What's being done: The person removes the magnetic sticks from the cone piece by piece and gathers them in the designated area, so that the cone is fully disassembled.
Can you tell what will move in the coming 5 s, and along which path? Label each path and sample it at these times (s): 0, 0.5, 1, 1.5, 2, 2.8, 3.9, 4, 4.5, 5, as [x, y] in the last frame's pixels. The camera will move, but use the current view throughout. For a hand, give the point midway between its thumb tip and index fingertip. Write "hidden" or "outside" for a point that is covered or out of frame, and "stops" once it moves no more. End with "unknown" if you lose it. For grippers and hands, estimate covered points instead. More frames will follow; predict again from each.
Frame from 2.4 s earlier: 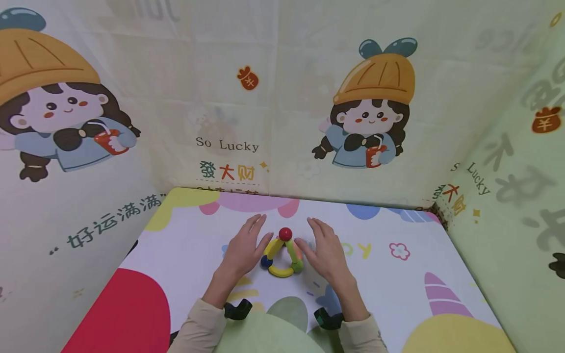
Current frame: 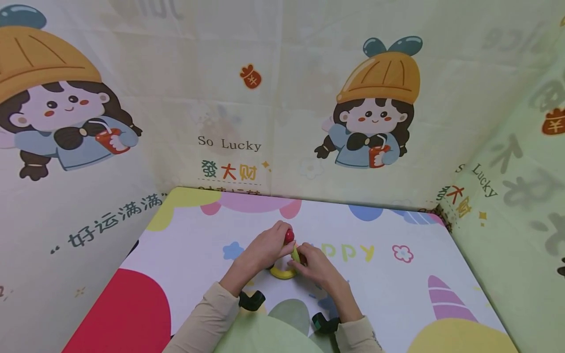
red magnetic ball: [289, 235] [288, 236] [286, 234] [285, 232] [277, 223] [254, 224] [247, 235] stops
left hand: [291, 241] [291, 241] [289, 239] [290, 236] [285, 228] [258, 226] [248, 236] stops

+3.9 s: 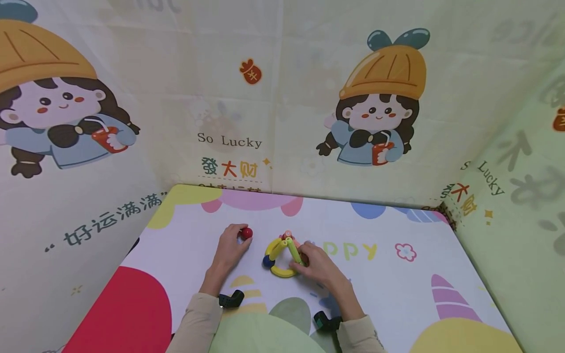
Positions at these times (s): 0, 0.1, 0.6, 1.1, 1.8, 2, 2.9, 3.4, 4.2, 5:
light green magnetic stick: [294, 251] [294, 251] [294, 251] [294, 251] [294, 252] [293, 252] [295, 252] [295, 250] [297, 250] [312, 261]
yellow magnetic stick: [278, 249] [278, 249] [278, 249] [278, 249] [278, 249] [278, 249] [279, 253] [279, 253] [272, 246] [254, 262]
left hand: [247, 234] [247, 234] [248, 234] [248, 234] [244, 231] [248, 230] [290, 253] [288, 251] [273, 253] [249, 266]
right hand: [294, 267] [294, 267] [295, 267] [294, 267] [293, 259] [293, 253] [291, 251] [291, 244] [291, 253] [310, 264]

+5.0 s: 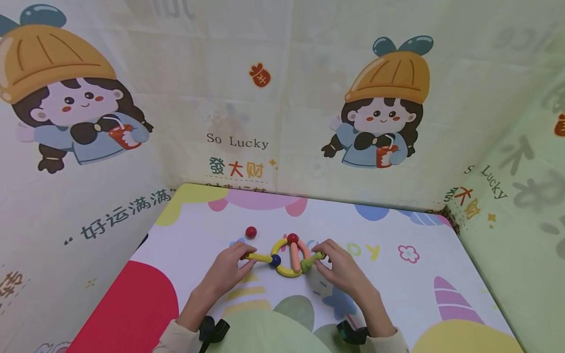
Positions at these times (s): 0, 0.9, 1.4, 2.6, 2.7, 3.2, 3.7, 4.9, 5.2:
light green magnetic stick: [315, 258] [325, 274] [325, 275] [319, 271] [319, 271] [319, 270] [323, 268] [328, 258] [334, 243]
yellow magnetic stick: [260, 258] [254, 269] stops
left hand: [255, 261] [247, 276] [248, 276] [306, 266] stops
right hand: [314, 261] [328, 280] [325, 281] [313, 275] [313, 275] [313, 274] [316, 272] [330, 262] [335, 246]

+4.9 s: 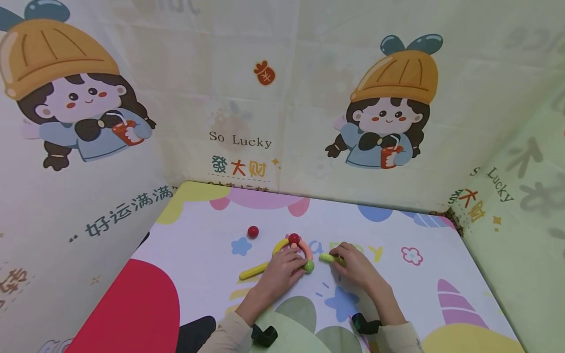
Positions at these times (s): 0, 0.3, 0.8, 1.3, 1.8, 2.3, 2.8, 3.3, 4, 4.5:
light green magnetic stick: [332, 259] [338, 244] [343, 227] [349, 218] stops
yellow magnetic stick: [254, 271] [254, 271] [254, 271] [254, 271] [254, 271] [254, 271] [254, 271] hidden hidden [272, 294]
left hand: [307, 270] [308, 271] [308, 271] [308, 272] [307, 271] [308, 270] [302, 262] [283, 250] [280, 253] [278, 251]
right hand: [332, 262] [337, 246] [344, 229] [350, 219] [350, 218] [352, 215] [340, 220] [316, 236] [294, 256] [292, 254]

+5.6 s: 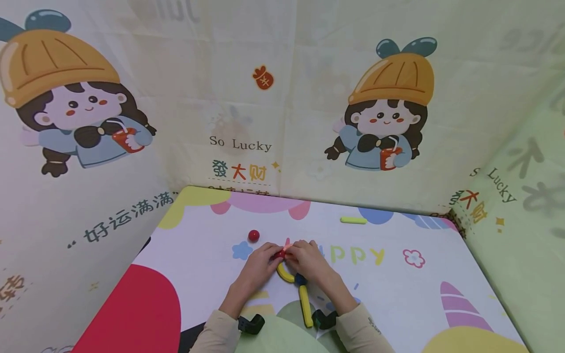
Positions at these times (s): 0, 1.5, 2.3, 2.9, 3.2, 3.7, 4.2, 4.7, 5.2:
pink magnetic stick: hidden [324, 244] [328, 248] [334, 243] [341, 233] [347, 226] [347, 225] stops
right hand: [284, 261] [321, 246] [327, 252] [338, 247] [345, 236] [352, 228] [353, 226] [348, 224] [336, 245]

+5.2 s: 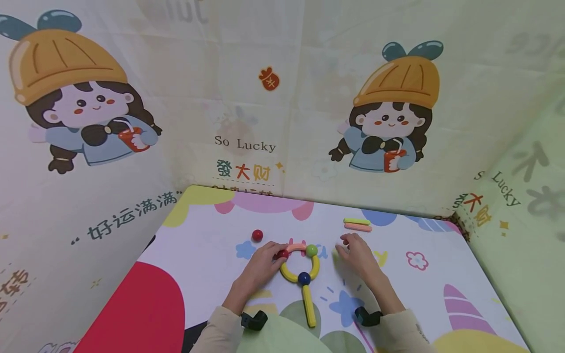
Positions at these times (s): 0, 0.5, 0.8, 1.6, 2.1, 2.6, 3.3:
yellow magnetic stick: [309, 306] [309, 306] [310, 306] [317, 279] [317, 272] stops
ring of curved magnetic sticks and balls: [299, 264] [299, 263] [299, 263] [289, 268] [286, 274] stops
left hand: [287, 256] [287, 257] [287, 257] [277, 280] [281, 290] [301, 274] [308, 273]
right hand: [339, 246] [317, 278] [309, 298] [315, 283] [314, 276] [311, 276] [309, 275]

